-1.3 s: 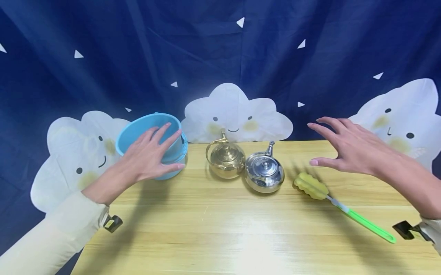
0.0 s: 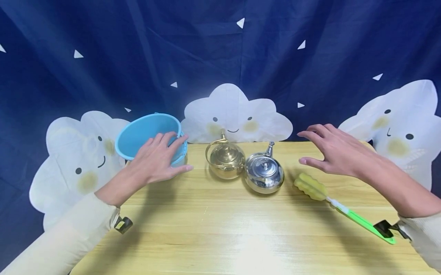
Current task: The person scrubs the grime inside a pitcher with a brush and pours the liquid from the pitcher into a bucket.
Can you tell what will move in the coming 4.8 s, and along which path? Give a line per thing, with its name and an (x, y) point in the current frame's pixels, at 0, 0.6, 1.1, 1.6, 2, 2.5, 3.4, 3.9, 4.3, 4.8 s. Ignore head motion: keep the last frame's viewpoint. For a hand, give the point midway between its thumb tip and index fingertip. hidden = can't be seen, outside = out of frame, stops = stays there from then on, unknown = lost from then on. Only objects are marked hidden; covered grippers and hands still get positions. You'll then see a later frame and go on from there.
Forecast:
left hand: (188, 151) (189, 153) (191, 153) (198, 153) (203, 152) (209, 153) (217, 158) (223, 160) (227, 162) (235, 162)
right hand: (299, 147) (294, 149) (289, 152) (287, 155) (283, 157) (278, 161) (271, 163) (267, 166) (266, 166) (264, 166)

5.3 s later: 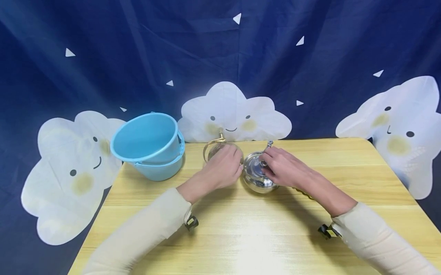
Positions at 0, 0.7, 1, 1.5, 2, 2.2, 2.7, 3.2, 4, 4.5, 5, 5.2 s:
silver metal teapot: (260, 173) (261, 173) (261, 174) (261, 174) (261, 176) (260, 177) (261, 182) (260, 185) (258, 189) (256, 192) (254, 195) (253, 196)
silver teapot lid: (260, 166) (261, 166) (262, 166) (262, 166) (262, 168) (261, 170) (261, 174) (260, 177) (258, 181) (256, 183) (253, 187) (252, 188)
left hand: (239, 161) (246, 160) (249, 160) (248, 158) (248, 159) (247, 161) (246, 165) (246, 167) (242, 173) (237, 177) (233, 181) (231, 183)
right hand: (260, 166) (262, 166) (262, 166) (261, 165) (261, 166) (261, 168) (260, 171) (260, 174) (259, 178) (256, 180) (253, 184) (251, 185)

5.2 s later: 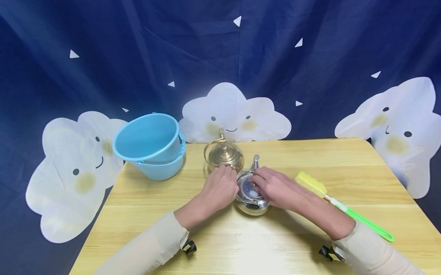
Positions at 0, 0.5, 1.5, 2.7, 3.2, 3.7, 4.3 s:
silver metal teapot: (253, 195) (249, 198) stops
silver teapot lid: (252, 187) (249, 190) (244, 193) (245, 191) (246, 188) (248, 187) (254, 181)
right hand: (252, 184) (247, 187) (242, 190) (243, 187) (244, 186) (245, 184) (252, 179)

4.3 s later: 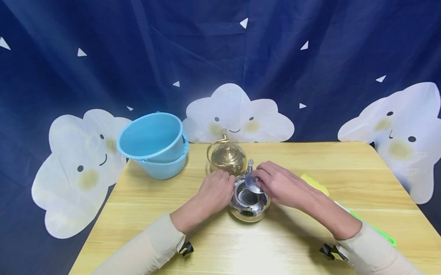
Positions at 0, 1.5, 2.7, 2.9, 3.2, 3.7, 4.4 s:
silver teapot lid: (256, 182) (266, 172) (268, 174) (268, 175) (268, 175) stops
right hand: (254, 180) (267, 169) (268, 171) (268, 171) (268, 172) stops

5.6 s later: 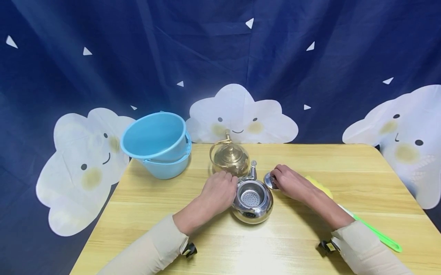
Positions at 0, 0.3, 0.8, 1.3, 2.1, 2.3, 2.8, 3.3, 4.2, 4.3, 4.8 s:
right hand: (273, 178) (273, 178) (268, 175) (265, 177) (258, 183) (255, 185) (255, 187) (256, 187) stops

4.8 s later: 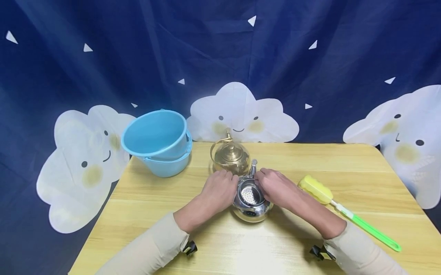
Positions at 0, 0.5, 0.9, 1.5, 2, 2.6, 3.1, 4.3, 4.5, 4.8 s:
perforated metal tea strainer: (251, 193) (251, 192) (252, 191) (253, 189) (255, 188) (258, 186) (262, 184) (267, 181) (268, 180) (270, 178)
right hand: (260, 185) (260, 183) (261, 181) (259, 180) (260, 177) (264, 175) (267, 174) (271, 171) (273, 171) (275, 169)

